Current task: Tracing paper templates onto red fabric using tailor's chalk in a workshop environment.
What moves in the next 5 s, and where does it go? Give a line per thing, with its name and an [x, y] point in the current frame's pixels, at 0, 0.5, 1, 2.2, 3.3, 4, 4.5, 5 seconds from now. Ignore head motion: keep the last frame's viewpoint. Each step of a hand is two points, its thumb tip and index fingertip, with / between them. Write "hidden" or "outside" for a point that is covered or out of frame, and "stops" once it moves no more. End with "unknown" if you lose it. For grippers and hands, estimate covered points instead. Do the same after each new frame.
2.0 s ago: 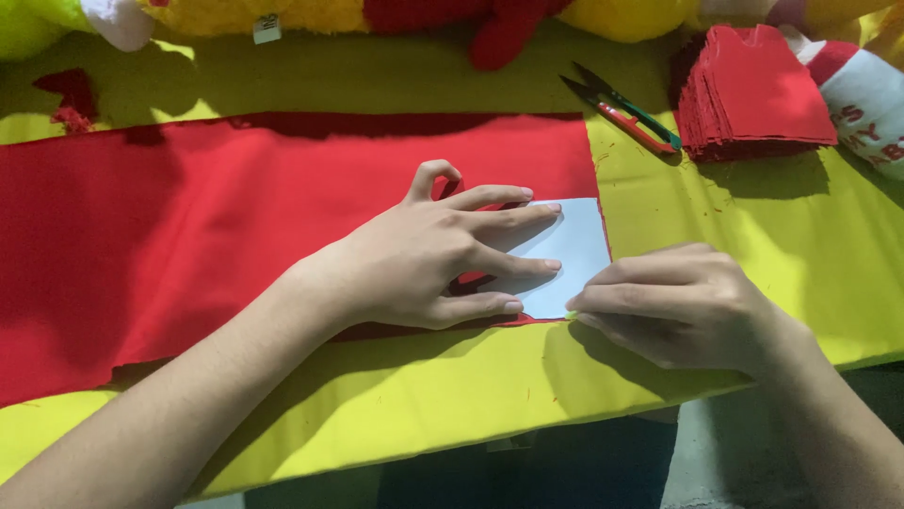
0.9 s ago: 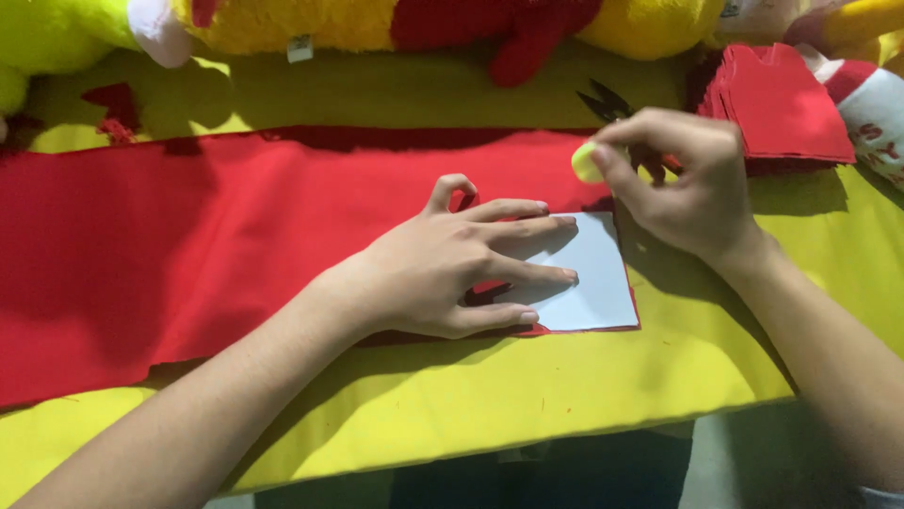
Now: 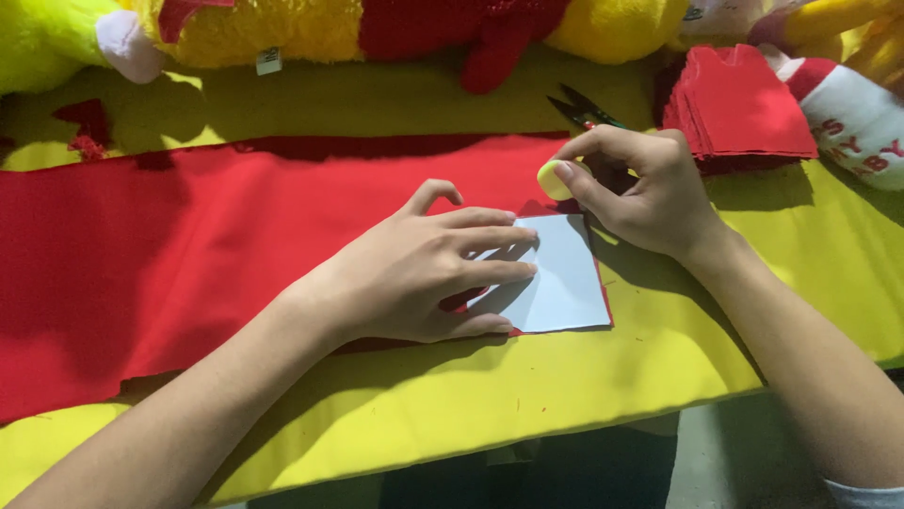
yellow-green tailor's chalk: [555, 180] [561, 161] [560, 159] [560, 159] [559, 162] [827, 82] [865, 65] [816, 73]
white paper shirt template: [547, 274] [538, 274] [549, 246] [768, 73] [786, 89] stops
left hand: [516, 334]/[531, 280] [509, 282]/[519, 229] [501, 269]/[512, 185] [690, 121]/[726, 45] [520, 155]/[539, 132] [696, 157]/[732, 104] [755, 127]/[738, 141] [738, 130]/[712, 153]
right hand: [559, 164]/[563, 168] [548, 210]/[562, 177] [553, 237]/[584, 195] [743, 111]/[745, 89] [570, 180]/[573, 152] [871, 65]/[830, 87] outside/[865, 70] [854, 62]/[822, 83]

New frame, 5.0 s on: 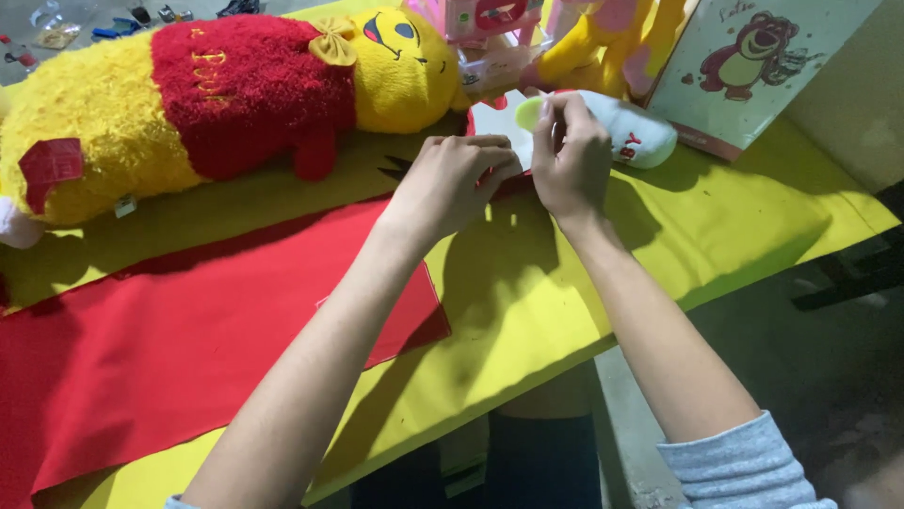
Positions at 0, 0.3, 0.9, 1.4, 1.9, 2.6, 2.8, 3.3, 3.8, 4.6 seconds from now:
yellow-green tailor's chalk: [533, 115] [548, 111] [567, 104] [600, 107] [539, 119] [332, 179] [334, 186] [329, 192] [328, 199] [357, 235]
white paper shirt template: [508, 129] [511, 129] [515, 127] [406, 178] [275, 240] [278, 259] [286, 258] [294, 263] [298, 264] [301, 267]
left hand: [503, 164]/[493, 184] [502, 163]/[490, 184] [476, 182]/[484, 181] [450, 75]/[465, 76] [255, 274]/[231, 225] [279, 299]/[307, 264] [285, 303]/[317, 263] stops
right hand: [547, 103]/[544, 118] [565, 99]/[556, 114] [586, 99]/[577, 106] [613, 105]/[605, 106] [550, 115]/[552, 116] [332, 169]/[342, 174] [332, 176]/[341, 181] [327, 183]/[336, 188] [324, 188]/[333, 194] [347, 233]/[359, 235]

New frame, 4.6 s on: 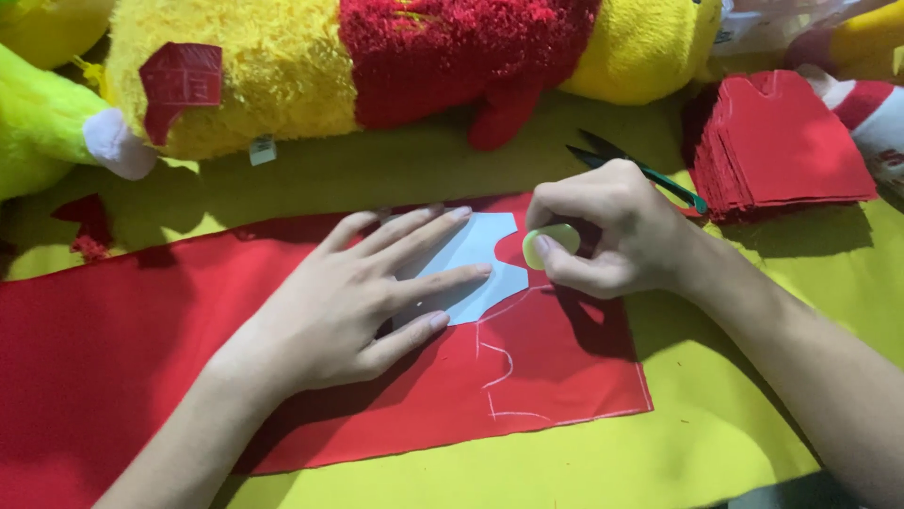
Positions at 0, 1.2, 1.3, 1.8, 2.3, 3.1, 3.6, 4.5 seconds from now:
yellow-green tailor's chalk: [549, 246] [528, 273] [527, 273] [523, 281] [514, 291] [502, 257] [496, 307] [471, 332]
right hand: [536, 239]/[551, 246] [518, 281]/[521, 282] [521, 284]/[512, 281] [527, 296]/[519, 287] [524, 297]/[513, 291] [518, 265]/[493, 253] [510, 307]/[487, 308] [484, 336]/[464, 327]

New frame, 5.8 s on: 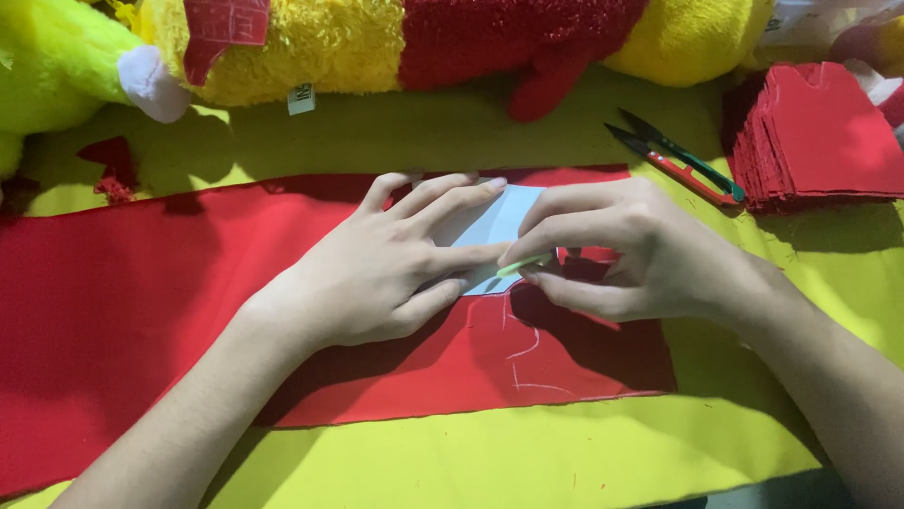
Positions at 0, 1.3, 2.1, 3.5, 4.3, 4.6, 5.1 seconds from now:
yellow-green tailor's chalk: [518, 266] [550, 176] [532, 222] [558, 235] [584, 240] [574, 249] [568, 251]
white paper shirt template: [484, 240] [465, 228] [482, 242] stops
left hand: [464, 282]/[517, 254] [467, 268]/[486, 222] [477, 283]/[506, 239] [473, 281]/[510, 244] [474, 280]/[520, 251] stops
right hand: [529, 278]/[506, 267] [556, 166]/[543, 172] [551, 218]/[526, 213] [558, 242]/[556, 235] [581, 232]/[556, 203] [571, 244]/[558, 225] [568, 241]/[566, 220]

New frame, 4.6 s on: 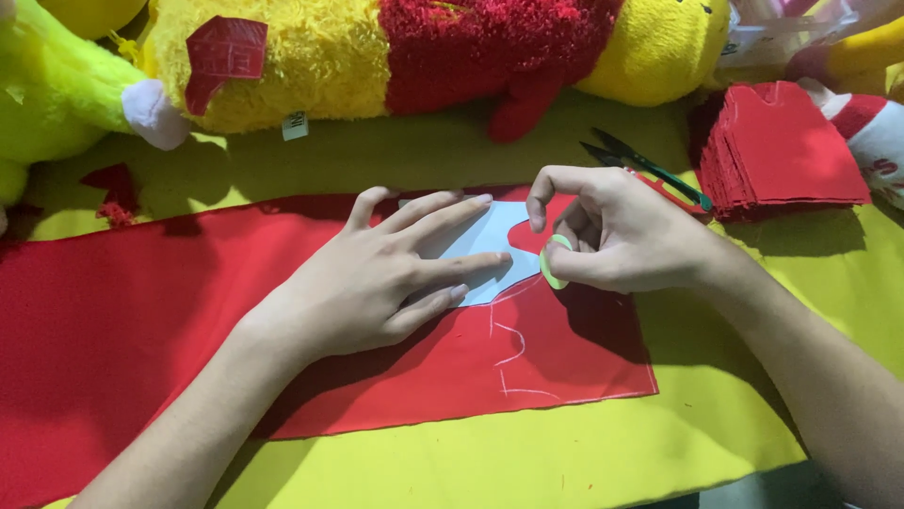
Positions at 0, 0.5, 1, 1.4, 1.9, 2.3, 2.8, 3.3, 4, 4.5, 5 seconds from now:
yellow-green tailor's chalk: [557, 262] [552, 264] [558, 238] [557, 256] [554, 263] [547, 210] [549, 238] [547, 241] [533, 239] [534, 197] [532, 215]
right hand: [554, 257]/[541, 239] [551, 254]/[548, 235] [555, 224]/[554, 201] [553, 248]/[554, 223] [551, 256]/[554, 235] [547, 198]/[542, 169] [531, 239]/[533, 241] [528, 241]/[522, 241] [516, 242]/[507, 245] [528, 197]/[515, 185] [543, 216]/[531, 206]

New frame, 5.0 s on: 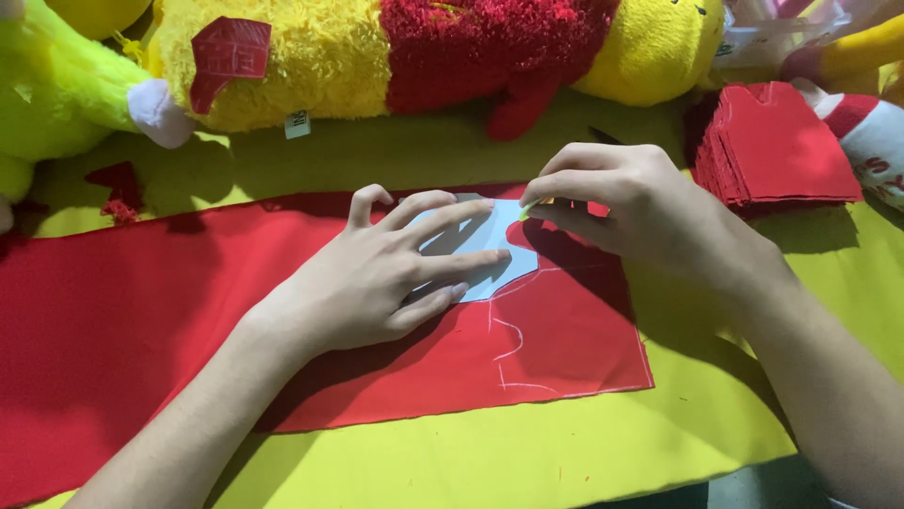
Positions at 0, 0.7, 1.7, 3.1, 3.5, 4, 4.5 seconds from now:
yellow-green tailor's chalk: [528, 211] [512, 225] [517, 226] [549, 191] [539, 207] [535, 186] [523, 183]
left hand: [463, 290]/[504, 261] [462, 291]/[504, 261] [463, 290]/[506, 259] [463, 288]/[505, 261] [458, 283]/[504, 249] [461, 288]/[502, 249] [472, 288]/[498, 243]
right hand: [540, 212]/[528, 202] [516, 233]/[511, 224] [518, 243]/[513, 228] [540, 168]/[547, 176] [534, 179]/[542, 202] [530, 152]/[540, 176] [518, 176]/[519, 177]

